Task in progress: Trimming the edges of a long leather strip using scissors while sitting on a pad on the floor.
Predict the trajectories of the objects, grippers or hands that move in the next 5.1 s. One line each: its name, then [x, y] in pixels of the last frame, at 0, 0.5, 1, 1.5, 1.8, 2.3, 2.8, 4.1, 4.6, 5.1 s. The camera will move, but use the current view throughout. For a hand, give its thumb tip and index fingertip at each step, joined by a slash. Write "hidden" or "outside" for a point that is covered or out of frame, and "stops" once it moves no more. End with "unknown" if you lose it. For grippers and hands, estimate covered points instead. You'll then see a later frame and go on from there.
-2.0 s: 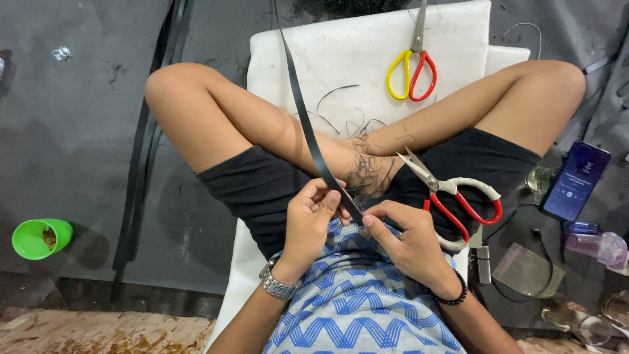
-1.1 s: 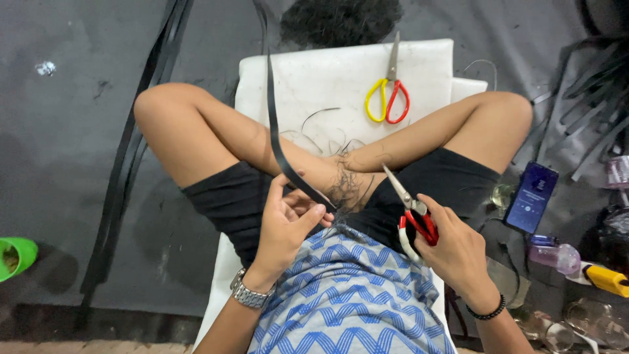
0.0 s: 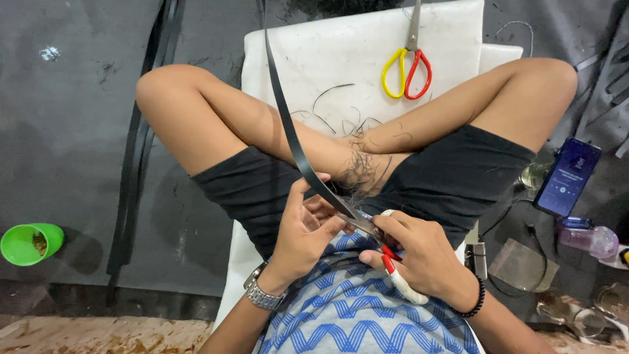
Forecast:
long black leather strip: [289, 128] [296, 138] [305, 132] [310, 133] [307, 136] [289, 142] [298, 144] [290, 150] [305, 156] [312, 160]
scissors with red and white-wrapped handles: [382, 245] [386, 245] [387, 245] [394, 239] [391, 248] [394, 260] [392, 255] [412, 249] [396, 249] [393, 248]
left hand: [345, 218]/[331, 179] [350, 222]/[333, 183] [359, 229]/[344, 184] [368, 235]/[358, 193] [332, 199]/[330, 180] [329, 206]/[321, 187] [340, 218]/[332, 202] [320, 200]/[320, 190] [340, 210]/[339, 203] [346, 215]/[344, 210]
right hand: [362, 257]/[375, 230] [367, 250]/[385, 236] [369, 250]/[386, 236] [371, 234]/[375, 226] [366, 245]/[373, 236] [375, 257]/[379, 244] [379, 253]/[390, 243] [394, 242]/[395, 224] [387, 251]/[386, 237] [385, 249]/[386, 238]

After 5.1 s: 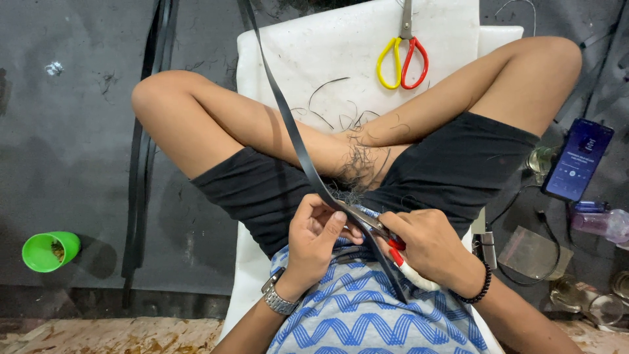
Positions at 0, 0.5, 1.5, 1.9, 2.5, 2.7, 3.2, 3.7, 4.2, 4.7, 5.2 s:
long black leather strip: [304, 158] [320, 164] [309, 176] [311, 176] [320, 176] [307, 175] [295, 173] [314, 175] [319, 175] [323, 178] [300, 175]
scissors with red and white-wrapped handles: [390, 242] [397, 234] [401, 248] [395, 243] [405, 245] [420, 246] [430, 239] [405, 254] [403, 253] [415, 253] [421, 258]
left hand: [341, 212]/[339, 206] [354, 219]/[353, 216] [345, 216]/[339, 215] [346, 216]/[345, 216] [334, 209]/[338, 207] [320, 200]/[323, 198] [320, 207]/[324, 201] [348, 219]/[347, 214] [353, 224]/[354, 219] [358, 229]/[353, 229] [330, 207]/[324, 208]
right hand: [384, 244]/[384, 232] [376, 234]/[371, 226] [394, 237]/[402, 241] [384, 241]/[387, 232] [382, 243]/[383, 240] [393, 245]/[409, 253] [409, 234]/[408, 230] [418, 239]/[394, 235] [389, 252]/[393, 237] [387, 252]/[387, 250] [399, 256]/[405, 240]

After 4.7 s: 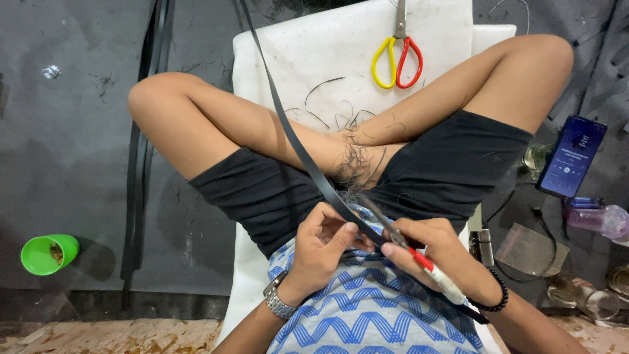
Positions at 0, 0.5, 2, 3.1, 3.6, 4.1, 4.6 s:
long black leather strip: [318, 177] [295, 174] [293, 176] [318, 181] [299, 178] [309, 179] [311, 179]
scissors with red and white-wrapped handles: [410, 250] [416, 255] [411, 260] [407, 245] [413, 245] [397, 251] [392, 248]
left hand: [354, 226]/[349, 227] [325, 205]/[320, 207] [330, 211]/[320, 214] [353, 225]/[344, 228] [312, 198]/[316, 195] [337, 214]/[336, 209] [340, 217]/[337, 214]
right hand: [383, 249]/[383, 247] [395, 253]/[401, 237] [392, 257]/[400, 246] [383, 242]/[380, 236] [401, 239]/[402, 225] [387, 239]/[401, 246] [400, 235]/[398, 243]

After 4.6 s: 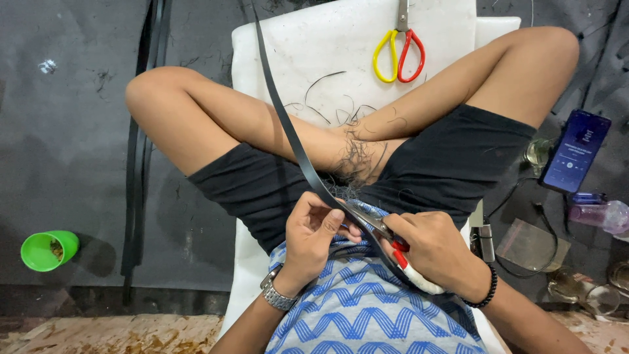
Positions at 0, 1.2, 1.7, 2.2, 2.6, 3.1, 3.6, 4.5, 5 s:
long black leather strip: [312, 175] [305, 173] [310, 173] [299, 170] [302, 172] [309, 175] [324, 178] [304, 181] [321, 189]
scissors with red and white-wrapped handles: [393, 244] [392, 244] [395, 240] [415, 241] [393, 246] [390, 242] [400, 243] [392, 244] [407, 237]
left hand: [342, 213]/[339, 210] [333, 208]/[328, 206] [338, 209]/[339, 211] [305, 187]/[309, 184] [330, 205]/[330, 202] [340, 211]/[341, 211] [345, 215]/[345, 214] [329, 208]/[327, 207] [341, 212]/[342, 212]
right hand: [401, 231]/[399, 239] [379, 234]/[394, 235] [382, 235]/[385, 231] [387, 247]/[392, 255] [374, 244]/[383, 229] [378, 236]/[378, 223] [376, 241]/[376, 236] [381, 237]/[392, 232] [386, 230]/[388, 230]

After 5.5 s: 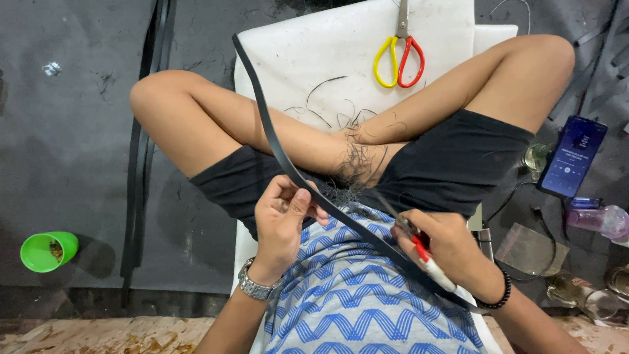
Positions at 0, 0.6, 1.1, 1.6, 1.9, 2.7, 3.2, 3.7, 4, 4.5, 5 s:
long black leather strip: [309, 190] [319, 192] [328, 199] [327, 206] [330, 202] [340, 212] [331, 209] [340, 212] [338, 210] [360, 225] [355, 223]
scissors with red and white-wrapped handles: [414, 240] [396, 244] [404, 235] [419, 234] [390, 247] [402, 240] [419, 239] [389, 244] [387, 242] [403, 242] [411, 247]
left hand: [304, 189]/[308, 187] [333, 205]/[338, 205] [341, 212]/[344, 211] [302, 189]/[305, 186] [328, 202]/[330, 201] [340, 213]/[344, 212] [298, 186]/[299, 183] [327, 203]/[332, 202] [336, 211]/[339, 209] [343, 214]/[346, 211] [307, 191]/[309, 193]
right hand: [399, 236]/[399, 228] [384, 239]/[388, 231] [385, 231]/[388, 230] [398, 234]/[398, 229] [379, 246]/[378, 230] [383, 233]/[386, 231] [390, 238]/[398, 249] [385, 239]/[382, 231] [382, 233]/[376, 228] [374, 238]/[377, 239] [388, 248]/[396, 235]

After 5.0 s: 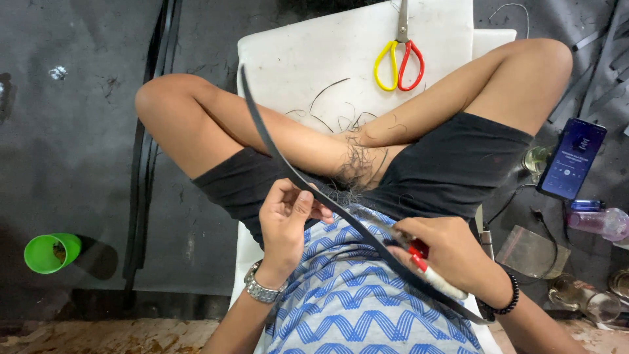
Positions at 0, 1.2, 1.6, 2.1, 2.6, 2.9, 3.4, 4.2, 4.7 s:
long black leather strip: [356, 224] [362, 228] [343, 218] [348, 219] [355, 227] [362, 229] [368, 225] [366, 237] [369, 240]
scissors with red and white-wrapped handles: [412, 249] [399, 241] [415, 247] [392, 246] [391, 244] [396, 244] [425, 243] [387, 245] [402, 239]
left hand: [309, 193]/[311, 195] [343, 214]/[347, 212] [296, 187]/[303, 187] [330, 207]/[334, 210] [338, 215]/[342, 216] [344, 215]/[345, 215] [301, 190]/[306, 191] [341, 215]/[342, 215] [337, 215]/[339, 215]
right hand: [389, 250]/[397, 237] [371, 237]/[374, 240] [395, 243]/[398, 235] [384, 243]/[385, 235] [380, 239]/[382, 235] [373, 241]/[374, 240] [400, 245]/[401, 238] [380, 242]/[378, 229] [376, 236]/[382, 242]

